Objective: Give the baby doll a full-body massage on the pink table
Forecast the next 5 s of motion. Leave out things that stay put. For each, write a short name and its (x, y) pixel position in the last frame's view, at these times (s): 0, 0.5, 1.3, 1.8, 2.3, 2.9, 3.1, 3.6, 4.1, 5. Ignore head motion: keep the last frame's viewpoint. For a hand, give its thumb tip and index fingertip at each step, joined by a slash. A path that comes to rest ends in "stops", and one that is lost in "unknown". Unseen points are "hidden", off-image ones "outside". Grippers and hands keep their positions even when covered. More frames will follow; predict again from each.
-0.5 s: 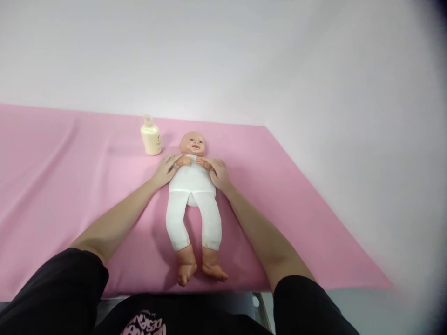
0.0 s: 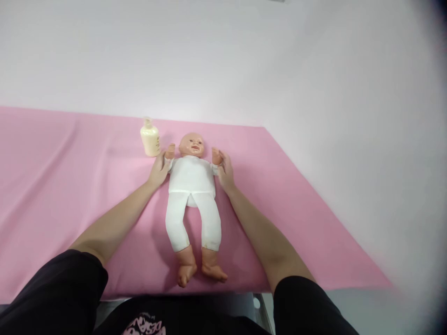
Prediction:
right hand: (217, 165)/(218, 151) (234, 163)/(235, 154) (209, 171)/(204, 161) (228, 161)/(233, 150) (235, 163)/(239, 154) (209, 172)/(204, 159) (210, 174)/(201, 161) (230, 161)/(238, 149) (237, 162)/(243, 156) (211, 171)/(206, 156)

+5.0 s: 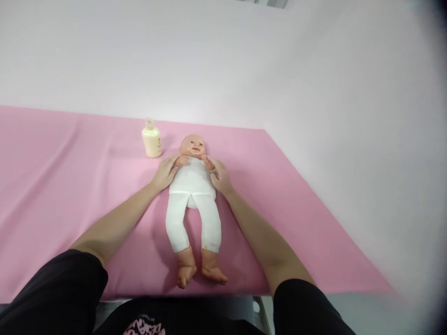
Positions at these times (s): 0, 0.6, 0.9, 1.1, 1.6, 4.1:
left hand: (178, 166)/(180, 156) (147, 155)/(151, 150) (156, 154)/(152, 146) (174, 164)/(174, 152) (177, 166)/(178, 155) (151, 154)/(152, 147)
right hand: (211, 172)/(206, 158) (237, 165)/(244, 159) (229, 162)/(239, 150) (212, 171)/(210, 157) (212, 172)/(211, 156) (231, 163)/(241, 152)

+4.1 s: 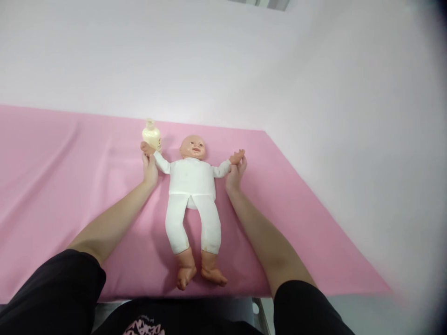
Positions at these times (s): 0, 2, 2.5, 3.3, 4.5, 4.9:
left hand: (152, 154)/(152, 147) (153, 154)/(150, 147) (179, 169)/(185, 161) stops
right hand: (231, 164)/(241, 153) (229, 165)/(238, 152) (210, 177)/(201, 164) stops

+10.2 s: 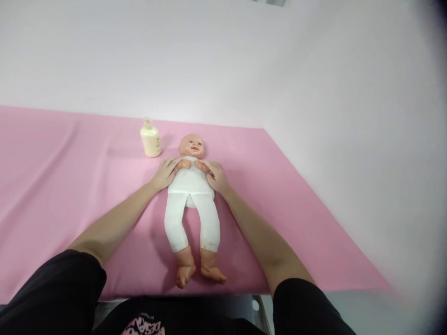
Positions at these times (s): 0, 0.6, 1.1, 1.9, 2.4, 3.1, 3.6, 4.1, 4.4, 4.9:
right hand: (209, 175)/(199, 162) (209, 174)/(199, 162) (209, 175)/(199, 162) (227, 164)/(236, 151) (234, 165)/(239, 156) (211, 171)/(209, 158) (209, 175)/(202, 161) (228, 162)/(236, 152) (235, 164)/(240, 156) (224, 163)/(232, 150)

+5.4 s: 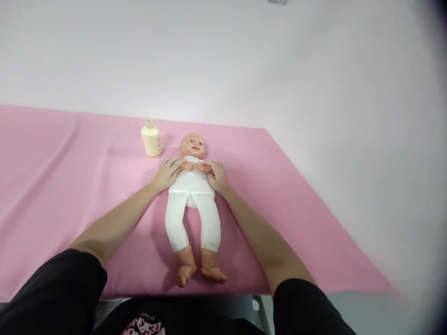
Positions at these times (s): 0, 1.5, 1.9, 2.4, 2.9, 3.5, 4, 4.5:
left hand: (179, 169)/(185, 160) (150, 153)/(150, 150) (179, 168)/(183, 159) (178, 168)/(183, 159) (149, 154)/(150, 152) (144, 155)/(146, 153) (176, 165)/(176, 156) (180, 169)/(182, 160)
right hand: (210, 176)/(202, 165) (231, 164)/(240, 154) (210, 174)/(203, 161) (210, 174)/(202, 161) (228, 164)/(238, 152) (234, 165)/(242, 156) (211, 173)/(208, 157) (209, 175)/(202, 160)

